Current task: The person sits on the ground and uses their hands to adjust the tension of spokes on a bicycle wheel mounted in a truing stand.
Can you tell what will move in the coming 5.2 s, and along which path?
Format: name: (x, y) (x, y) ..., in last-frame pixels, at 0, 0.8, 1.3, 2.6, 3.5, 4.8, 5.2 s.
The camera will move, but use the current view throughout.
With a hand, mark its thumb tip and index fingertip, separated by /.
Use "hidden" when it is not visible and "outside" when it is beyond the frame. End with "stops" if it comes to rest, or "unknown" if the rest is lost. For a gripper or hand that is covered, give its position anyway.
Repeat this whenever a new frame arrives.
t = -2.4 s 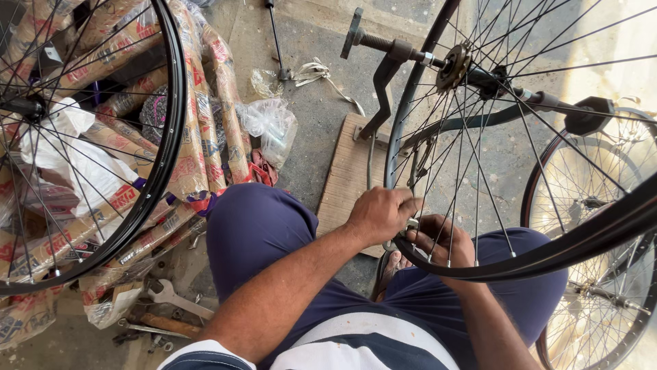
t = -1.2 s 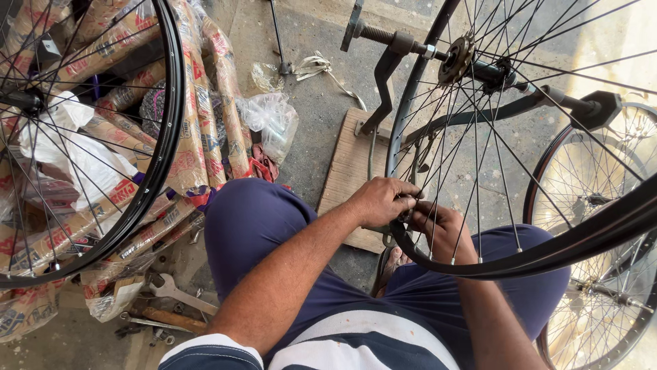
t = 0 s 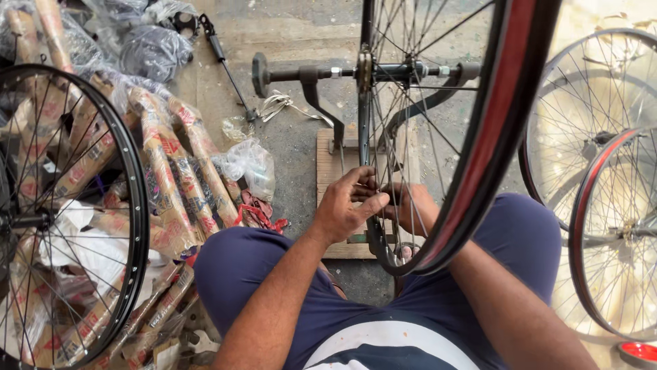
black bicycle wheel with red rim tape and sprocket: (400, 73) (399, 71) (395, 74) (410, 69) (420, 64) (413, 66) (419, 62)
small metal spoke wrench: hidden (390, 181) (395, 173) (401, 198) (397, 214) (392, 213) (391, 213)
left hand: (387, 199)/(376, 173) (403, 281)/(401, 251) (377, 273)/(375, 249) (401, 266)/(398, 250) (397, 261)/(397, 248) stops
right hand: (378, 209)/(384, 197) (380, 188)/(388, 178) (392, 179)/(405, 168) (397, 199)/(400, 189) (389, 214)/(392, 205) (399, 216)/(388, 200) (384, 219)/(397, 209)

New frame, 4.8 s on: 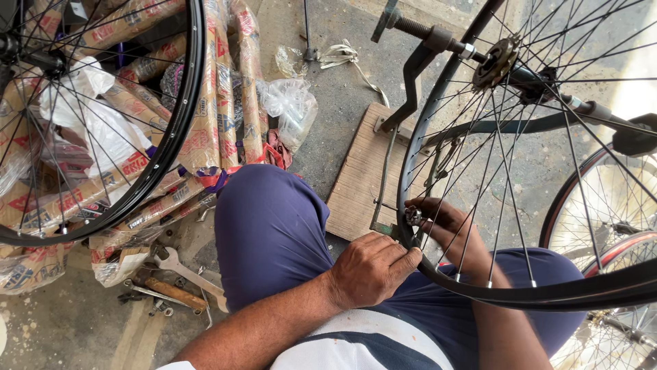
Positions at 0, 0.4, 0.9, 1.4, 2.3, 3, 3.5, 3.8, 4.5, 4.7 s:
black bicycle wheel with red rim tape and sprocket: (527, 82) (524, 80) (526, 83) (518, 83) (526, 84) (519, 83) (524, 82) (522, 83) (506, 82) (517, 83)
small metal spoke wrench: (413, 216) (410, 215) (429, 206) (454, 200) (418, 232) (410, 212) (415, 211) (407, 208) (395, 204) (409, 190)
left hand: (413, 264)/(419, 251) (413, 265)/(417, 251) (406, 261)/(407, 250) (406, 272)/(410, 251) (465, 305)/(459, 280) (421, 285)/(425, 263) (419, 284)/(423, 259) (419, 281)/(421, 259) (395, 271)/(404, 252) (417, 286)/(412, 254)
right hand: (420, 222)/(414, 202) (401, 217)/(416, 214) (435, 210)/(430, 198) (451, 205)/(448, 191) (434, 240)/(415, 223) (393, 215)/(410, 212) (421, 212)/(417, 201) (409, 211)/(409, 199) (380, 209)/(394, 195) (401, 195)/(408, 177)

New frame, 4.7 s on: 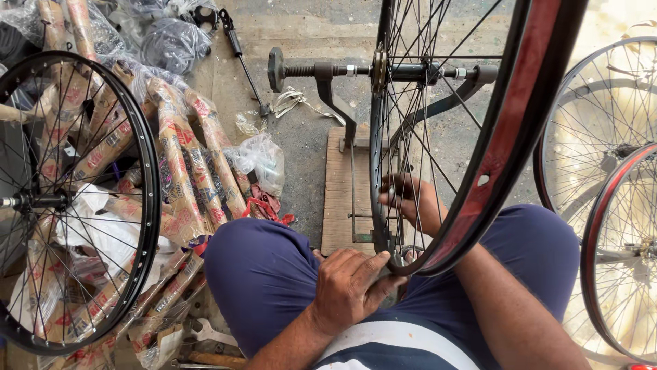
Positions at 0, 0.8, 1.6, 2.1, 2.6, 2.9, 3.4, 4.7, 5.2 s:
small metal spoke wrench: (390, 192) (411, 172) (408, 170) (410, 171) (400, 185) (385, 205) (384, 209) (393, 209) (387, 217)
left hand: (405, 280)/(389, 252) (382, 270)/(380, 246) (384, 269)/(380, 248) (391, 279)/(386, 255) (395, 285)/(387, 262) (387, 276)/(383, 255) (395, 280)/(388, 258) (398, 280)/(392, 256) (402, 280)/(392, 258)
right hand: (382, 199)/(386, 181) (400, 175)/(412, 162) (397, 175)/(411, 160) (398, 174)/(411, 161) (389, 189)/(398, 175) (380, 212)/(384, 196) (375, 221)/(383, 207) (396, 216)/(391, 207) (393, 227)/(382, 211)

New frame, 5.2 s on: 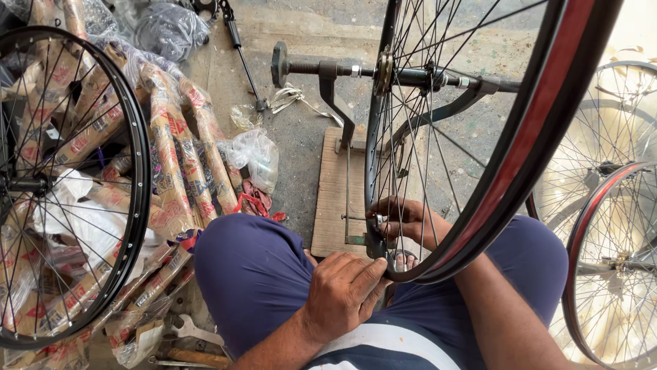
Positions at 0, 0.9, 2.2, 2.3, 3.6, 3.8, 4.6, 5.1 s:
small metal spoke wrench: (380, 220) (391, 197) (405, 179) (404, 179) (406, 177) (405, 177) (402, 202) (391, 215)
left hand: (393, 284)/(385, 262) (410, 298)/(391, 261) (376, 272)/(375, 251) (378, 275)/(376, 252) (377, 273)/(375, 250) (376, 273)/(374, 250) (388, 272)/(385, 254) (398, 268)/(398, 251)
right hand: (385, 230)/(375, 214) (384, 203)/(391, 188) (394, 184)/(411, 170) (393, 184)/(411, 171) (394, 181)/(410, 170) (395, 181)/(411, 169) (393, 208)/(404, 181) (393, 220)/(393, 200)

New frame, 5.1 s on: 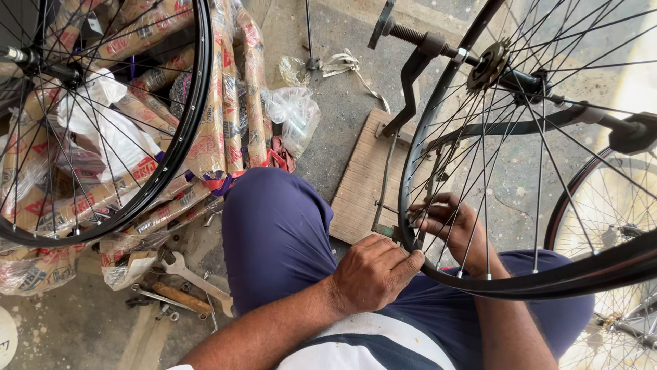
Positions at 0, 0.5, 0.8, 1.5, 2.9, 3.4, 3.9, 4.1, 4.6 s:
black bicycle wheel with red rim tape and sprocket: (520, 81) (518, 80) (518, 81) (521, 84) (505, 88) (487, 89) (545, 87) (517, 86) (490, 86)
small metal spoke wrench: (417, 215) (419, 208) (420, 209) (429, 194) (424, 240) (409, 204) (423, 184) (441, 184) (450, 183)
left hand: (420, 270)/(425, 253) (424, 224)/(421, 202) (427, 228)/(417, 204) (440, 203)/(432, 178) (424, 253)/(430, 246) (400, 219)/(402, 200) (486, 284)/(473, 250) (436, 282)/(432, 265) (383, 266)/(394, 244)
right hand: (418, 220)/(421, 201) (431, 219)/(433, 199) (440, 220)/(436, 198) (433, 208)/(431, 198) (469, 190)/(468, 184) (404, 209)/(404, 196) (418, 194)/(423, 175) (432, 189)/(443, 178) (443, 183)/(458, 174)

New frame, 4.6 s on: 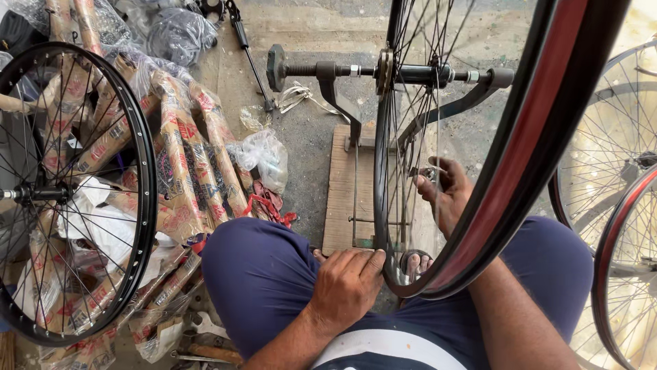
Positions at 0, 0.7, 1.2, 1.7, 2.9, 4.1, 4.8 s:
small metal spoke wrench: (426, 174) (428, 174) (429, 171) (429, 171) (418, 230) stops
left hand: (379, 277)/(381, 253) (381, 278)/(381, 255) (407, 134)/(391, 73) (352, 205)/(379, 225) (361, 264)/(365, 247) (384, 277)/(382, 253) (387, 275)/(385, 254)
right hand: (417, 177)/(434, 162) (414, 176)/(431, 161) (416, 175)/(432, 159) (418, 177)/(433, 159) (410, 223)/(407, 225) (412, 214)/(411, 225) (414, 209)/(412, 220)

